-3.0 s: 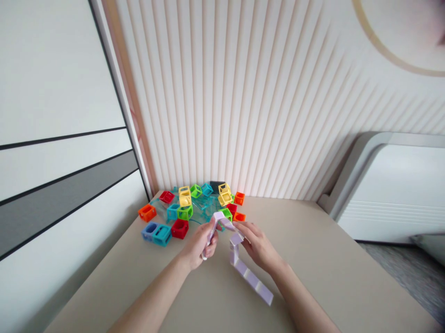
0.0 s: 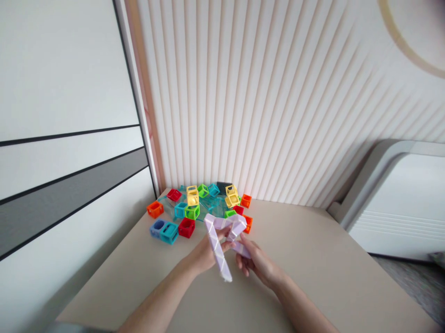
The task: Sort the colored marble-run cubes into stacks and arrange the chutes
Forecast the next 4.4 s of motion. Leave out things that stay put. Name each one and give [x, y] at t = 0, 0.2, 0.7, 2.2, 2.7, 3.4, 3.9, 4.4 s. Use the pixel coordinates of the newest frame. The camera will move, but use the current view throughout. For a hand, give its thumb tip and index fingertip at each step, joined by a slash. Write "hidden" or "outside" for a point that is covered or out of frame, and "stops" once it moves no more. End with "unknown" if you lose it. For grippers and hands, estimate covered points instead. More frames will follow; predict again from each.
lilac twist snake puzzle: [227, 231] [234, 229] [230, 223] [221, 192] stops
left hand: [232, 242]/[237, 235] [225, 233]/[231, 225] [226, 234]/[231, 231] [237, 255]/[245, 246] [234, 250]/[242, 248] [235, 249]/[242, 244] [234, 249]/[240, 247] [233, 250]/[239, 248]
right hand: [243, 232]/[233, 250] [251, 226]/[240, 230] [242, 240]/[235, 237] [238, 243]/[232, 237] [242, 250]/[230, 240] [239, 246]/[231, 233] [238, 247]/[228, 234] [238, 248]/[228, 235]

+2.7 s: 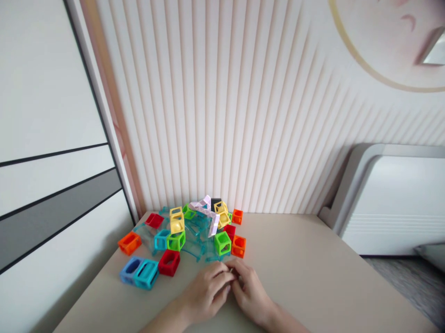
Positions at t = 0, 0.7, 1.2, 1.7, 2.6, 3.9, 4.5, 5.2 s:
orange marble-run cube: [238, 246] [238, 246] [238, 246] [238, 246] [238, 246] [244, 243] [241, 253] [224, 266]
left hand: [227, 286]/[237, 281] [228, 284]/[236, 276] [227, 284]/[234, 280] [226, 285]/[233, 281] [226, 286]/[234, 285] [229, 293]/[236, 290] [233, 281]/[233, 256] [225, 263]/[230, 254]
right hand: [237, 283]/[222, 273] [233, 279]/[222, 264] [232, 280]/[219, 265] [232, 282]/[219, 266] [232, 283]/[219, 279] [250, 244]/[244, 238] [248, 252]/[242, 243] [235, 272]/[230, 256]

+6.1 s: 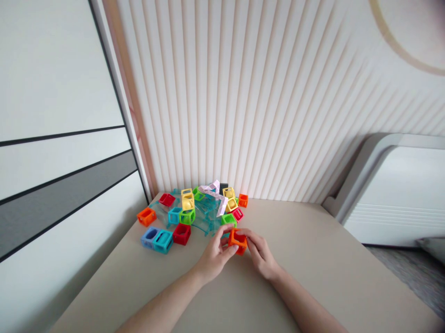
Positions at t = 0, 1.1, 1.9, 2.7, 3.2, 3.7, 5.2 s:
orange marble-run cube: [238, 241] [240, 256] [240, 254] [240, 258] [241, 255] [241, 255] [237, 250]
orange marble-run cube: [243, 201] [250, 200] [261, 197] [241, 239] [243, 243] [242, 240] [238, 236]
left hand: [237, 244]/[234, 226] [239, 265]/[243, 245] [237, 263]/[241, 239] [234, 249]/[234, 227] [238, 255]/[237, 233] [236, 253]/[234, 229] [234, 247]/[235, 232]
right hand: [247, 239]/[236, 236] [250, 202]/[248, 202] [258, 197]/[263, 193] [244, 249]/[242, 225] [247, 257]/[243, 229] [245, 253]/[242, 225] [242, 250]/[240, 223]

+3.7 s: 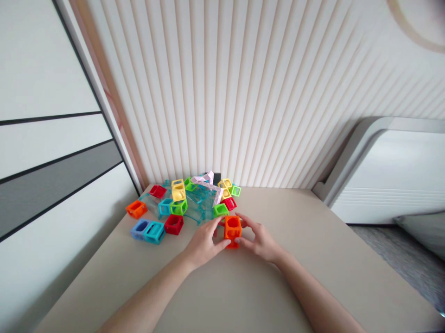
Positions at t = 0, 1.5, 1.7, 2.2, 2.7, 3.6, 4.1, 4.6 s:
orange marble-run cube: [232, 240] [229, 237] [228, 238] [228, 240] [227, 241] [227, 240] [224, 248] [225, 248]
orange marble-run cube: [233, 228] [230, 224] [231, 227] [230, 230] [229, 230] [229, 229] [225, 235] hidden
orange marble-run cube: [136, 209] [136, 209] [136, 209] [136, 209] [135, 208] [132, 205] [171, 198] [236, 228]
left hand: [228, 239]/[226, 217] [225, 235]/[227, 220] [225, 238]/[228, 223] [225, 240]/[229, 224] [160, 199]/[162, 193] [138, 208]/[130, 203] [182, 202]/[167, 190] [241, 233]/[237, 217]
right hand: [237, 240]/[235, 213] [234, 237]/[232, 211] [233, 240]/[228, 220] [233, 243]/[227, 228] [232, 242]/[226, 228] [232, 242]/[228, 234] [230, 253]/[225, 231] [241, 247]/[244, 218]

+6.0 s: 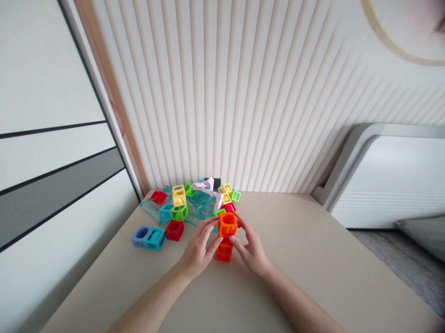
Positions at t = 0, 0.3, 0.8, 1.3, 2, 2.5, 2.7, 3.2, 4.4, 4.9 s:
orange marble-run cube: [224, 253] [224, 253] [224, 253] [224, 253] [224, 253] [224, 251] [224, 250] [224, 259] [230, 238] [228, 236]
orange marble-run cube: [225, 243] [225, 243] [225, 243] [225, 243] [226, 241] [226, 241] [226, 241] [227, 243] [230, 221] [228, 219]
orange marble-run cube: [227, 226] [227, 227] [226, 229] [227, 231] [227, 228] [227, 227] [227, 227] [230, 224] [230, 203] [229, 203]
left hand: [218, 237]/[221, 222] [217, 238]/[221, 223] [216, 240]/[219, 224] [217, 241]/[220, 225] [222, 241]/[220, 223] [222, 239]/[215, 222] [223, 240]/[215, 222] [219, 232]/[221, 225] [219, 230]/[217, 214] [222, 232]/[223, 219]
right hand: [231, 236]/[234, 214] [231, 237]/[233, 215] [230, 241]/[232, 217] [231, 242]/[232, 217] [228, 242]/[230, 217] [228, 241]/[226, 225] [227, 240]/[226, 225] [235, 229]/[225, 237] [237, 228]/[234, 212] [233, 232]/[234, 211]

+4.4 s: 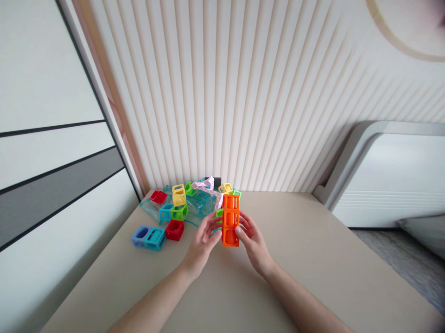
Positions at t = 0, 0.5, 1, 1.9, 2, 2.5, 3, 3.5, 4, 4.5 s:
orange marble-run cube: [231, 238] [228, 235] [226, 238] [236, 247] [237, 252] [227, 241] [254, 216] [297, 198] [295, 191] [294, 190]
orange marble-run cube: [231, 220] [229, 218] [228, 223] [232, 228] [231, 232] [226, 228] [255, 206] [300, 191] [298, 185] [298, 184]
orange marble-run cube: [231, 203] [230, 202] [230, 205] [228, 210] [224, 214] [223, 212] [257, 193] [303, 182] [301, 179] [302, 177]
left hand: [220, 229]/[217, 213] [223, 232]/[224, 219] [223, 233]/[218, 216] [217, 227]/[218, 215] [219, 229]/[222, 216] [222, 231]/[215, 212] [225, 241]/[229, 231] [230, 252]/[235, 256] [227, 247]/[232, 251] [229, 249]/[233, 253]
right hand: [238, 227]/[235, 211] [234, 231]/[234, 210] [233, 234]/[232, 212] [242, 229]/[226, 231] [241, 229]/[225, 233] [228, 240]/[224, 223] [251, 214]/[256, 205] [294, 196]/[300, 192] [291, 190]/[297, 189] [261, 180]/[261, 174]

